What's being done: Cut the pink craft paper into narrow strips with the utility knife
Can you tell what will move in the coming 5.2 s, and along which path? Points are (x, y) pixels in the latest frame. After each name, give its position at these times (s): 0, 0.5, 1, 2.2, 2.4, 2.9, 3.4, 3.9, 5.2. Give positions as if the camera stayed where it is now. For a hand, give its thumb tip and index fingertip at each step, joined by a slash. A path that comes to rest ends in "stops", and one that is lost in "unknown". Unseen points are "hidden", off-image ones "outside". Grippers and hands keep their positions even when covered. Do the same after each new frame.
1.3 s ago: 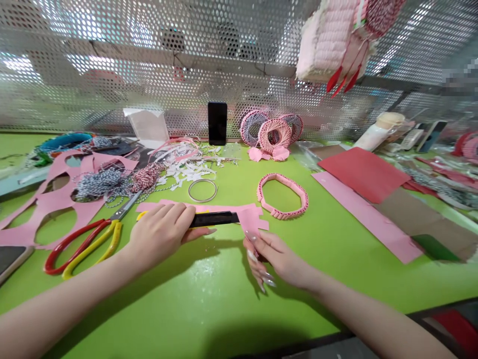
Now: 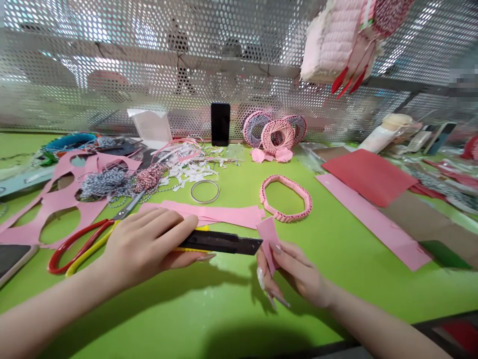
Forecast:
yellow utility knife: (203, 239) (201, 232) (195, 233) (213, 237) (214, 240) (190, 198) (186, 192) (156, 167) (158, 180)
short pink paper piece: (269, 242) (269, 246) (256, 246) (234, 269) (232, 270) (234, 199) (234, 241) (231, 248) (231, 248)
long pink paper strip: (213, 212) (213, 212) (213, 212) (213, 212) (213, 212) (213, 212) (213, 212) (213, 212) (218, 193)
left hand: (205, 247)/(197, 223) (204, 240)/(192, 220) (203, 238)/(194, 219) (229, 251)/(224, 252) (225, 252)/(221, 256) (204, 208)/(202, 209) (197, 201)/(194, 202) (171, 181)/(168, 180) (181, 185)/(170, 178)
right hand: (269, 245)/(260, 276) (272, 248)/(262, 282) (259, 249)/(253, 277) (232, 268)/(247, 297) (230, 268)/(238, 292) (243, 202)/(246, 212) (248, 239)/(249, 234) (224, 223)/(223, 214) (220, 200)/(217, 209)

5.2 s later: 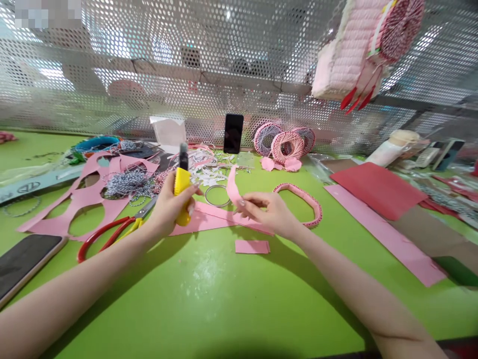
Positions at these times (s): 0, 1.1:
long pink paper strip: (235, 196) (227, 221)
right hand: (238, 203)/(233, 212) (230, 219)/(222, 221)

